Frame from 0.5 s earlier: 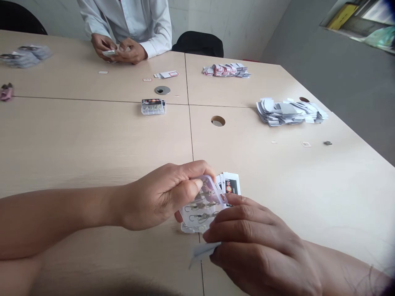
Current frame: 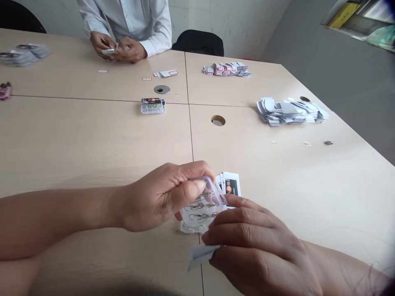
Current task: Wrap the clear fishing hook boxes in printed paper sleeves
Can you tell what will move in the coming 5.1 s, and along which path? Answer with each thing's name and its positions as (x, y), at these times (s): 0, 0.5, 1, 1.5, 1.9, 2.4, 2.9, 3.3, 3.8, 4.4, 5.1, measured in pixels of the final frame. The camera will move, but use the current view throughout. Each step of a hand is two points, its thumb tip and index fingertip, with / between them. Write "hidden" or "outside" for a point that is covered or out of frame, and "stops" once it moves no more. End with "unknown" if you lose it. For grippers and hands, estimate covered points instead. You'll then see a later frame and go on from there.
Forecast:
printed paper sleeve: (204, 254) (208, 246) (205, 251) (206, 249) (205, 244) (205, 246) stops
left hand: (209, 180)/(214, 200) (207, 182)/(221, 193) (210, 182)/(216, 200) (213, 174)/(220, 197) (210, 175)/(223, 193) (208, 182)/(222, 196) (209, 181)/(220, 198) (212, 174)/(222, 198) (206, 167)/(224, 190) (209, 180)/(227, 184) (211, 182)/(223, 196)
right hand: (218, 256)/(213, 264) (223, 243)/(218, 255) (221, 246)/(216, 263) (223, 243)/(215, 259) (225, 242)/(215, 254) (222, 240)/(215, 257) (225, 248)/(218, 266) (222, 245)/(217, 261) (221, 246)/(219, 260) (227, 244)/(215, 257) (221, 245)/(215, 256)

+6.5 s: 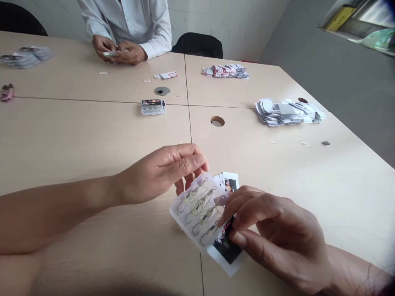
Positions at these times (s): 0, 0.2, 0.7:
clear plastic fishing hook box: (199, 211) (200, 215) (196, 224)
left hand: (210, 156)/(206, 178) (217, 195)/(211, 190) (208, 180)/(190, 198)
right hand: (230, 233)/(240, 242) (231, 236)/(236, 247) (228, 244)/(232, 257)

